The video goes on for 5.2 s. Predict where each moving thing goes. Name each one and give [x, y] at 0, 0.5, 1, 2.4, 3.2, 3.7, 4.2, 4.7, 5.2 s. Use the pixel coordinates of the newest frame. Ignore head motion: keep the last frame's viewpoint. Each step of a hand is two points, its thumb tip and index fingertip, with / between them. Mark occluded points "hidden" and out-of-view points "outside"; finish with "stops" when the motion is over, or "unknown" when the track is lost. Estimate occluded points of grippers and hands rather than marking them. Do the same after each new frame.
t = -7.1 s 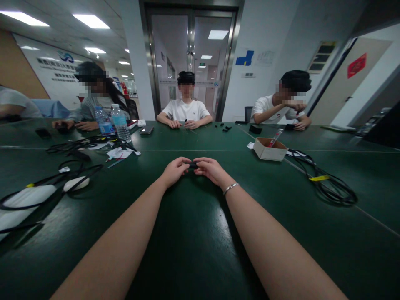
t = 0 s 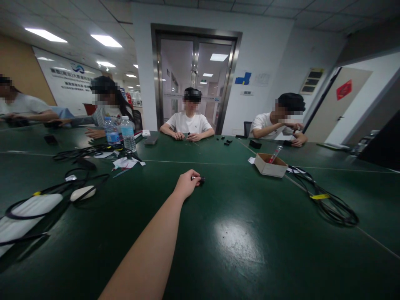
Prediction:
small black gadget with metal tip: [201, 181] [201, 181] [201, 180] [202, 172] stops
left hand: [199, 179]/[200, 177] [199, 178]/[200, 177] [199, 179]/[200, 176] [197, 171]/[197, 169] [200, 174]/[198, 170] [200, 172]/[198, 170] [200, 174]/[199, 172] stops

